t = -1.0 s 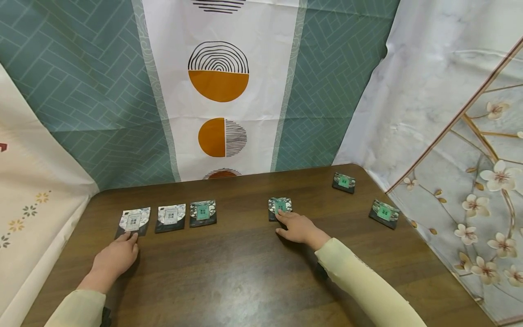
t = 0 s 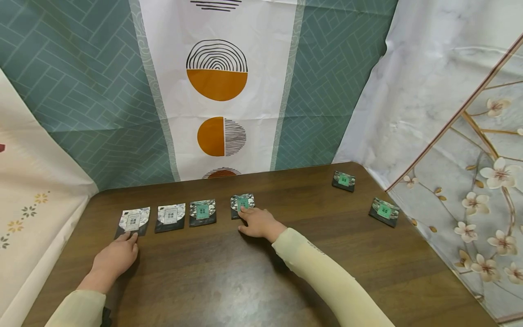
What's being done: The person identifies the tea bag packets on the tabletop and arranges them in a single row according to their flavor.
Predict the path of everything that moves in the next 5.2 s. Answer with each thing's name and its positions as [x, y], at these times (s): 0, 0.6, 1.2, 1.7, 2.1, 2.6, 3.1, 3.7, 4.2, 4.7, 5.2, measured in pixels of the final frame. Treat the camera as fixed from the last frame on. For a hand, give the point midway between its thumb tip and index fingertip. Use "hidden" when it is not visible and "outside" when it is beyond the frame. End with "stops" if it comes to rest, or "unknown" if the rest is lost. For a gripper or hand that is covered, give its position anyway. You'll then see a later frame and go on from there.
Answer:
green-label tea bag packet: [384, 212] [384, 212] [384, 212] [384, 212] [384, 212] [385, 211] [385, 211] [365, 209] [339, 205] [313, 200] [287, 200]
right hand: [236, 221] [225, 221] [234, 213] [293, 203] [345, 215] [373, 220] [373, 223] [353, 223] [330, 221] [305, 217] [281, 218]

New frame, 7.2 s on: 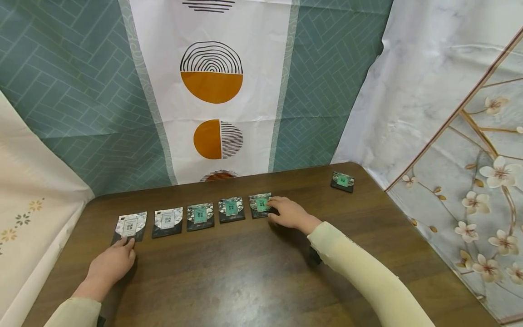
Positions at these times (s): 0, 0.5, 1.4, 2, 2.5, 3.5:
green-label tea bag packet: [342, 182] [342, 182] [341, 182] [328, 187] [314, 190] [294, 199]
right hand: [266, 211] [315, 193] [328, 192] [318, 198] [305, 203] [289, 216]

